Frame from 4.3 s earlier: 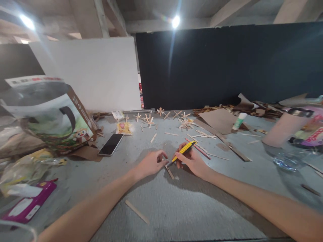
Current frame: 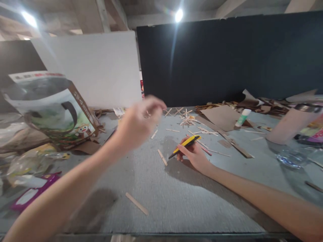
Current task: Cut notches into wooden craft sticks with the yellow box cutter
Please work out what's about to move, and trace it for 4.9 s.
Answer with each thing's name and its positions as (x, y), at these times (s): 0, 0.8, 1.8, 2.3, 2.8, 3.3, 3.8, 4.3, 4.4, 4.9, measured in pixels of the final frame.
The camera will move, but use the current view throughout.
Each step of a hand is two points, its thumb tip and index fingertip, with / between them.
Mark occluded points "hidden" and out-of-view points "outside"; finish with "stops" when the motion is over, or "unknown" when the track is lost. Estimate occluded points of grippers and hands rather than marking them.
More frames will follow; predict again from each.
yellow and black box cutter: (186, 145) (184, 146) (184, 147) (182, 148) (187, 152) (189, 166) (193, 172) (192, 175) (192, 173) (192, 171)
short wooden craft stick: (163, 157) (166, 162) (167, 161) (168, 162) (166, 160) (164, 156) (162, 154) stops
right hand: (177, 144)/(181, 148) (175, 147)/(178, 152) (173, 150)/(178, 154) (170, 151)/(177, 152) (174, 153)/(176, 157) (175, 162)/(167, 163) (177, 165)/(166, 161) (176, 168)/(166, 161) (176, 165)/(166, 160) (176, 163)/(166, 157)

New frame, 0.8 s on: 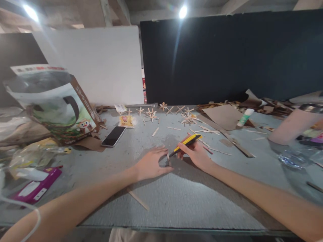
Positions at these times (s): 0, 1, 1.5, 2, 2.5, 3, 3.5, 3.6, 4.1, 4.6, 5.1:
yellow and black box cutter: (186, 144) (186, 144) (184, 145) (189, 150) (191, 163) (195, 169) (194, 172) (194, 170) (194, 168) (192, 162) (191, 154)
short wooden craft stick: (168, 159) (168, 158) (169, 159) (168, 158) (165, 153) (164, 150) stops
left hand: (174, 170)/(172, 153) (174, 171)/(173, 152) (175, 170)/(173, 153) (173, 172)/(170, 153) (169, 161)/(166, 145) (170, 157)/(165, 142) (170, 158)/(165, 142) (170, 158)/(165, 142) (171, 156)/(168, 153) (169, 156)/(168, 159) (170, 155)/(168, 157)
right hand: (177, 144)/(179, 149) (175, 147)/(180, 151) (172, 148)/(179, 149) (175, 150)/(178, 155) (177, 159)/(169, 159) (178, 162)/(168, 157) (178, 165)/(168, 158) (178, 162)/(167, 156) (178, 159)/(168, 154) (176, 156)/(167, 153) (176, 149)/(167, 148)

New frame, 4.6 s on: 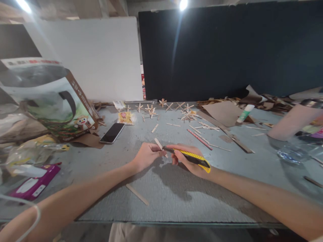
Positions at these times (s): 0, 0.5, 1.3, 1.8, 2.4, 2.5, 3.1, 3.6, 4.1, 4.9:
yellow and black box cutter: (191, 157) (190, 150) (193, 150) (192, 157) (190, 161) (190, 159) (189, 145) (192, 153) (190, 161) (189, 148)
right hand: (175, 152)/(166, 149) (175, 145)/(166, 145) (178, 144)/(169, 142) (176, 150)/(167, 147) (175, 154)/(164, 149) (175, 152)/(165, 148) (177, 141)/(168, 141) (176, 146)/(167, 143) (174, 154)/(164, 149) (175, 143)/(167, 143)

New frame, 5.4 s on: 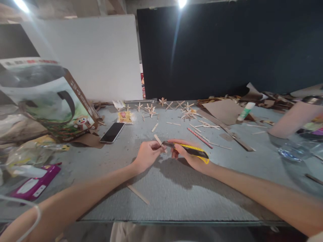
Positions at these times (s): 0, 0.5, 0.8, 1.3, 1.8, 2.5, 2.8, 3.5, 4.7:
yellow and black box cutter: (190, 151) (189, 157) (187, 165) (188, 158) (189, 152) (188, 155) (188, 154) (188, 153) (187, 147)
right hand: (175, 145)/(167, 142) (174, 153)/(165, 148) (173, 159)/(162, 151) (172, 152)/(162, 149) (174, 146)/(166, 146) (172, 150)/(165, 148) (172, 149)/(165, 149) (173, 148)/(165, 148) (173, 146)/(165, 147)

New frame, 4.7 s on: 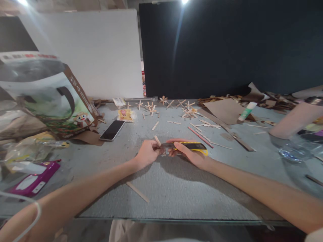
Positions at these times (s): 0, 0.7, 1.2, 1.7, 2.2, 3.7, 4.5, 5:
yellow and black box cutter: (188, 146) (190, 151) (191, 151) (189, 156) (191, 155) (191, 144) (193, 147) (194, 150)
short wooden craft stick: (159, 144) (162, 141) (162, 142) (161, 141) (163, 141) (162, 141) (164, 137) (164, 138)
left hand: (169, 151)/(166, 154) (168, 148)/(165, 145) (168, 147)/(163, 145) (168, 147)/(163, 148) (165, 143)/(166, 147) (165, 138)/(164, 147) (166, 138)/(167, 143) (170, 144)/(167, 143)
right hand: (173, 145)/(165, 145) (176, 146)/(168, 144) (176, 146)/(168, 144) (175, 150)/(166, 146) (176, 148)/(167, 144) (177, 140)/(169, 139) (179, 140)/(172, 138) (179, 143)/(172, 140)

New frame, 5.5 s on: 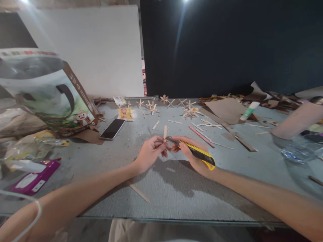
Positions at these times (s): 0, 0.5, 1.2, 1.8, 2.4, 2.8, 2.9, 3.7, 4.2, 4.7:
yellow and black box cutter: (195, 153) (195, 152) (195, 153) (192, 146) (191, 143) stops
left hand: (170, 142)/(166, 144) (170, 142)/(166, 145) (167, 139)/(166, 147) (166, 134)/(164, 144) (166, 133)/(165, 141) stops
right hand: (180, 144)/(172, 140) (179, 144)/(171, 140) (180, 146)/(171, 140) (180, 141)/(172, 135) (180, 140)/(172, 131) (180, 140)/(173, 129) (181, 139)/(173, 130) (181, 138)/(172, 130) (181, 138)/(173, 133) (181, 138)/(174, 129)

